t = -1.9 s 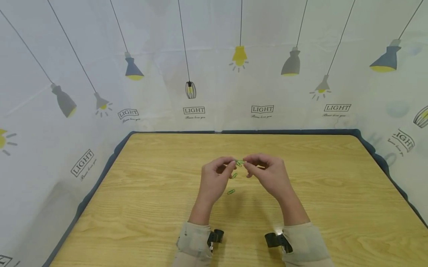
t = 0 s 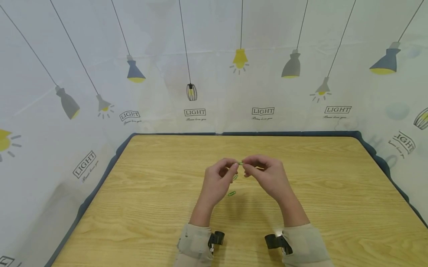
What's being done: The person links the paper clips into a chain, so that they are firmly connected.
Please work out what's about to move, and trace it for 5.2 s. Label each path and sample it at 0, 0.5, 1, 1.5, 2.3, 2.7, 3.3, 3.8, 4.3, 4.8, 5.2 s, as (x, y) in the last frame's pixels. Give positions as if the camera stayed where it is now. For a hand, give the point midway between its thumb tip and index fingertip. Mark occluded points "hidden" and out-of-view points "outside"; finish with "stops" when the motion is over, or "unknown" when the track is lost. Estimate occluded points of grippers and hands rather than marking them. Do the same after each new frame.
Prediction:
green paper clip chain: (239, 165) (228, 160) (223, 157) (220, 154) (224, 154) (227, 155) (230, 155) (231, 157) (231, 158) (232, 155) (236, 171)
green paper clip: (231, 194) (231, 194) (231, 194) (232, 194) (239, 193) (240, 176) (237, 153) (234, 155) (235, 157) (238, 155) (244, 153)
left hand: (238, 163) (229, 158) (224, 154) (221, 151) (225, 151) (228, 152) (230, 153) (231, 154) (231, 154) (230, 154) (244, 156)
right hand: (242, 162) (238, 166) (234, 188) (234, 191) (238, 190) (241, 173) (240, 153) (235, 155) (236, 156) (241, 156) (246, 152)

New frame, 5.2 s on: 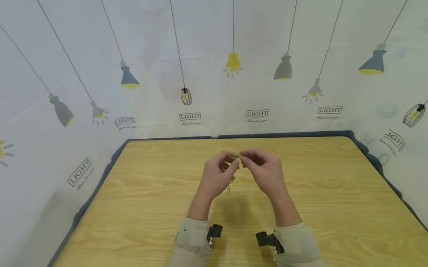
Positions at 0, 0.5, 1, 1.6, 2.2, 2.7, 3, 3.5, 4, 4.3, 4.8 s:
green paper clip chain: (231, 174) (230, 175) (226, 175) (223, 173) (222, 174) stops
green paper clip: (237, 156) (237, 156) (233, 157) (231, 158) (229, 159) (231, 161) stops
green paper clip: (231, 180) (231, 180) (231, 180) (231, 180) (231, 180) (231, 180) (231, 180) (232, 180) (236, 169) (239, 153) (233, 156)
left hand: (238, 159) (236, 156) (232, 158) (228, 158) (227, 158) (228, 160) stops
right hand: (240, 154) (238, 156) (235, 158) (235, 158) (231, 167) (230, 172) (230, 176) (232, 177) (236, 164) (239, 150) (236, 156)

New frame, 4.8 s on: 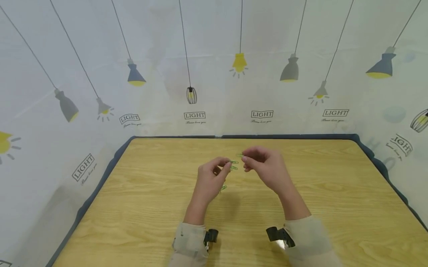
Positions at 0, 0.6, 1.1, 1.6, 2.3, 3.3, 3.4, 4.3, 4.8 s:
green paper clip chain: (226, 176) (227, 177) (228, 177) (228, 177) (226, 183) stops
green paper clip: (239, 155) (235, 164) (237, 165) (241, 164) (237, 164) (234, 166) stops
right hand: (241, 156) (235, 163) (239, 163) (243, 163) (238, 162) (238, 148) (238, 148) (234, 163) (234, 166)

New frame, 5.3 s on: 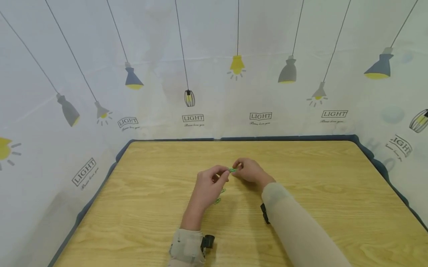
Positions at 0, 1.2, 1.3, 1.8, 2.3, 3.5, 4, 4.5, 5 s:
green paper clip chain: (222, 188) (223, 188) (222, 188) (222, 189) (227, 191) (238, 175) (238, 178) (231, 194) (230, 196)
green paper clip: (234, 171) (235, 173) (236, 176) (245, 191) (248, 166) (242, 173) stops
left hand: (230, 170) (231, 170) (230, 170) (232, 169) (236, 171) (237, 173) (237, 177) (235, 181) (238, 177)
right hand: (232, 169) (235, 172) (236, 174) (244, 183) (248, 167) (244, 172) (247, 170) (243, 172) (243, 171)

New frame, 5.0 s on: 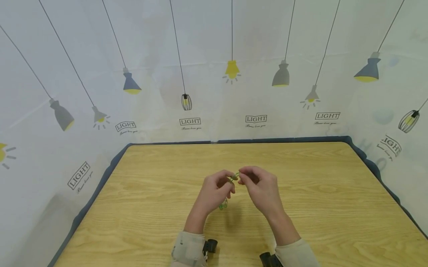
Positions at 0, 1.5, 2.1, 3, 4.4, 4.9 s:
green paper clip chain: (227, 197) (215, 196) (213, 196) (214, 196) (217, 198) (217, 199)
green paper clip: (237, 175) (224, 172) hidden hidden hidden hidden
left hand: (234, 178) (219, 169) (217, 168) (220, 170) (222, 167) (223, 167)
right hand: (239, 172) (233, 162) (223, 168) (229, 165) stops

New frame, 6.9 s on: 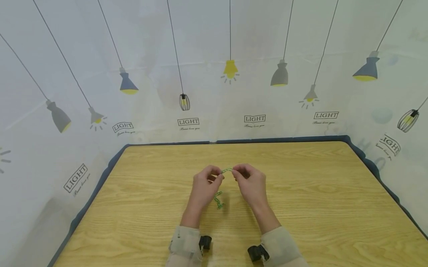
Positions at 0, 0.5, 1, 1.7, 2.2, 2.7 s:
green paper clip chain: (218, 199) (219, 197) (218, 197) (213, 195) (209, 196) (210, 196)
green paper clip: (229, 169) (228, 170) (225, 171) (213, 171) (206, 171) (207, 170)
left hand: (223, 172) (227, 169) (224, 170) (211, 170) (204, 169) (205, 168)
right hand: (232, 168) (230, 168) (228, 169) (224, 174) (218, 187) (220, 190)

